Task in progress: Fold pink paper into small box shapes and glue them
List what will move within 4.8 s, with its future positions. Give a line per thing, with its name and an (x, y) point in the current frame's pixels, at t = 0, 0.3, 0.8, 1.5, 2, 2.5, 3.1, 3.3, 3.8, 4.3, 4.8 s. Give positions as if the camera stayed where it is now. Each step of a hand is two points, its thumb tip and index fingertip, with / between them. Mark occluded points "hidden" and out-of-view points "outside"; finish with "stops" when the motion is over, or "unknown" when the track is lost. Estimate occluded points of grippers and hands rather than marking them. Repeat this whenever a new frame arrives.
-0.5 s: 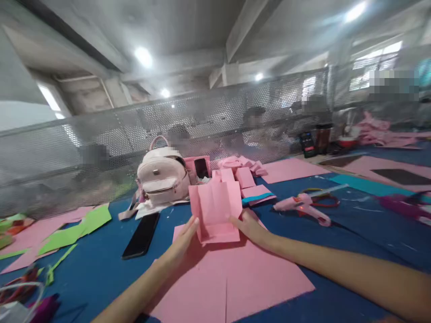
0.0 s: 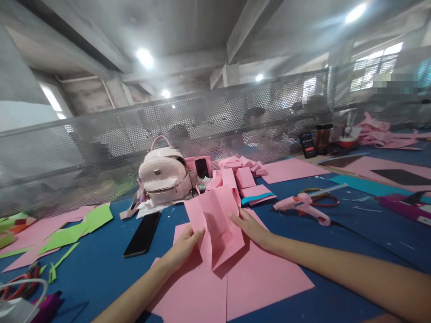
folded pink paper box: (215, 224) (215, 223) (217, 226) (221, 227) (227, 232) (227, 226) (227, 221) (228, 220) (226, 220) (221, 235) (220, 237)
left hand: (205, 224)/(211, 228) (207, 222)/(213, 226) (207, 222)/(211, 229) (205, 221)/(209, 236) (208, 223)/(205, 243) (206, 223)/(198, 242) (205, 225)/(197, 244) (205, 225)/(197, 244) (206, 225)/(197, 242) (209, 226)/(206, 242) (210, 227)/(206, 243)
right hand: (226, 213)/(219, 207) (225, 215)/(218, 208) (230, 200)/(223, 191) (206, 195)/(205, 199) (200, 202)/(200, 205) (209, 200)/(206, 203) (211, 194)/(205, 198) (212, 195)/(212, 199) (217, 198)/(224, 198) (201, 209)/(207, 209) (200, 211)/(207, 209)

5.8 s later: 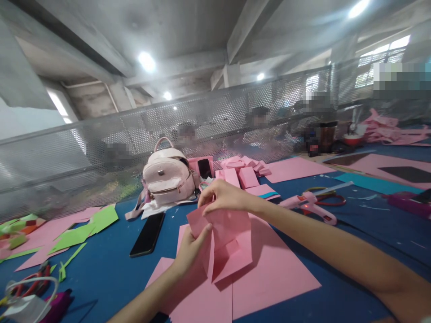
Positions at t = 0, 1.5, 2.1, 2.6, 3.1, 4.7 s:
folded pink paper box: (224, 240) (215, 226) (212, 221) (210, 217) (211, 211) (212, 216)
left hand: (213, 222)/(217, 221) (204, 219)/(204, 227) (205, 221)/(207, 219) (208, 226)/(208, 220) (209, 225)/(207, 231) (206, 234)/(206, 235)
right hand: (203, 213)/(200, 212) (204, 209)/(205, 217) (202, 211)/(209, 215) (209, 211)/(211, 215) (224, 225)/(213, 239) (217, 218)/(219, 216)

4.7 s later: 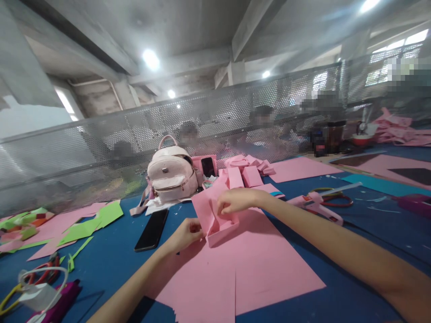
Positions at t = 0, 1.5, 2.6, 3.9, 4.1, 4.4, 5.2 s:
folded pink paper box: (215, 214) (210, 204) (209, 205) (211, 211) (208, 206) (213, 202) (214, 202)
left hand: (209, 231)/(209, 233) (202, 219)/(203, 216) (211, 231)/(191, 194) (197, 211)/(194, 211) (195, 207)/(184, 195) (211, 220)/(207, 212) (215, 221)/(215, 230)
right hand: (220, 216)/(222, 214) (221, 215)/(220, 211) (218, 202)/(217, 197) (234, 231)/(233, 226) (228, 230)/(231, 228) (224, 226)/(224, 228) (222, 225)/(222, 226)

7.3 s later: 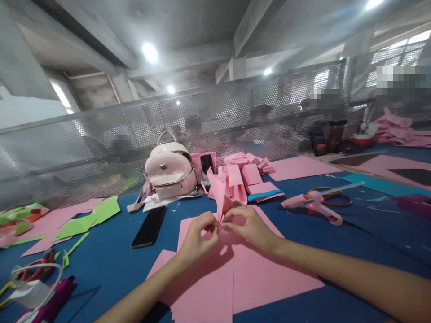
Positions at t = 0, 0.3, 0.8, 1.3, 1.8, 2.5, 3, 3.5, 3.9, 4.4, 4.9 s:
folded pink paper box: (220, 197) (220, 198) (220, 200) (221, 201) (228, 201) (218, 202) (221, 202) (226, 201) (225, 200) (229, 200) (226, 207)
left hand: (215, 230)/(213, 235) (215, 233)/(213, 238) (213, 238)/(215, 240) (214, 240)/(215, 241) (212, 238)/(212, 238) (209, 226)/(208, 230) (213, 240)/(216, 240) (224, 233)/(218, 238) (218, 232)/(219, 239) (212, 228)/(214, 232) (222, 230)/(224, 214)
right hand: (222, 224)/(222, 225) (221, 226)/(222, 227) (224, 222)/(225, 225) (224, 222)/(228, 224) (223, 240)/(227, 230) (227, 218)/(225, 215) (224, 223)/(218, 220) (226, 216)/(227, 221) (228, 215)/(227, 223) (227, 212)/(229, 215) (226, 210)/(228, 213)

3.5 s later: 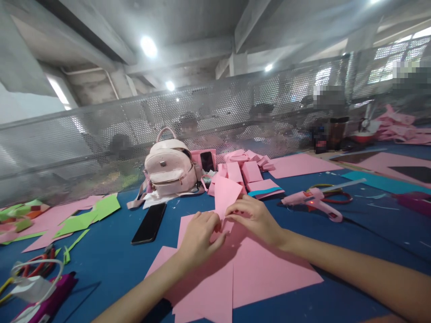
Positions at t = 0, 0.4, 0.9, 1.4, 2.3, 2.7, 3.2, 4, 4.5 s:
folded pink paper box: (226, 197) (226, 197) (230, 197) (226, 204) (222, 207) (222, 211) (222, 213) (221, 213) (220, 216)
left hand: (224, 229)/(218, 234) (218, 228)/(219, 236) (213, 225)/(214, 229) (222, 226)/(225, 211) (218, 228)/(221, 213) (217, 225)/(222, 213) (216, 225)/(221, 213) (208, 213)/(207, 202) (207, 213)/(206, 202)
right hand: (226, 213)/(227, 218) (228, 211)/(228, 219) (228, 208)/(229, 212) (227, 207)/(228, 210) (230, 211)/(228, 213) (232, 208)/(228, 211) (231, 212)/(225, 212) (235, 200)/(231, 196) (225, 205)/(222, 196)

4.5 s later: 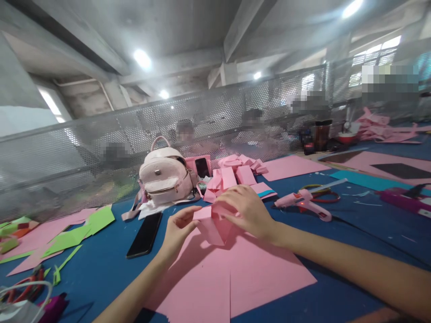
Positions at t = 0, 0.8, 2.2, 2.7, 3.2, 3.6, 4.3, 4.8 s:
folded pink paper box: (214, 223) (211, 216) (196, 204) (190, 213) (191, 215) (195, 215) (198, 214) (204, 203)
left hand: (201, 220)/(200, 209) (199, 216)/(197, 205) (207, 226)/(212, 214) (212, 228)/(206, 206) (214, 233)/(205, 206) (201, 226)/(203, 209) (204, 228)/(210, 211) (204, 233)/(214, 213)
right hand: (219, 211)/(215, 202) (211, 207)/(205, 202) (203, 191)/(204, 191) (202, 207)/(208, 210) (206, 209)/(213, 211) (206, 201)/(206, 204) (210, 201)/(209, 200) (213, 191)/(212, 188)

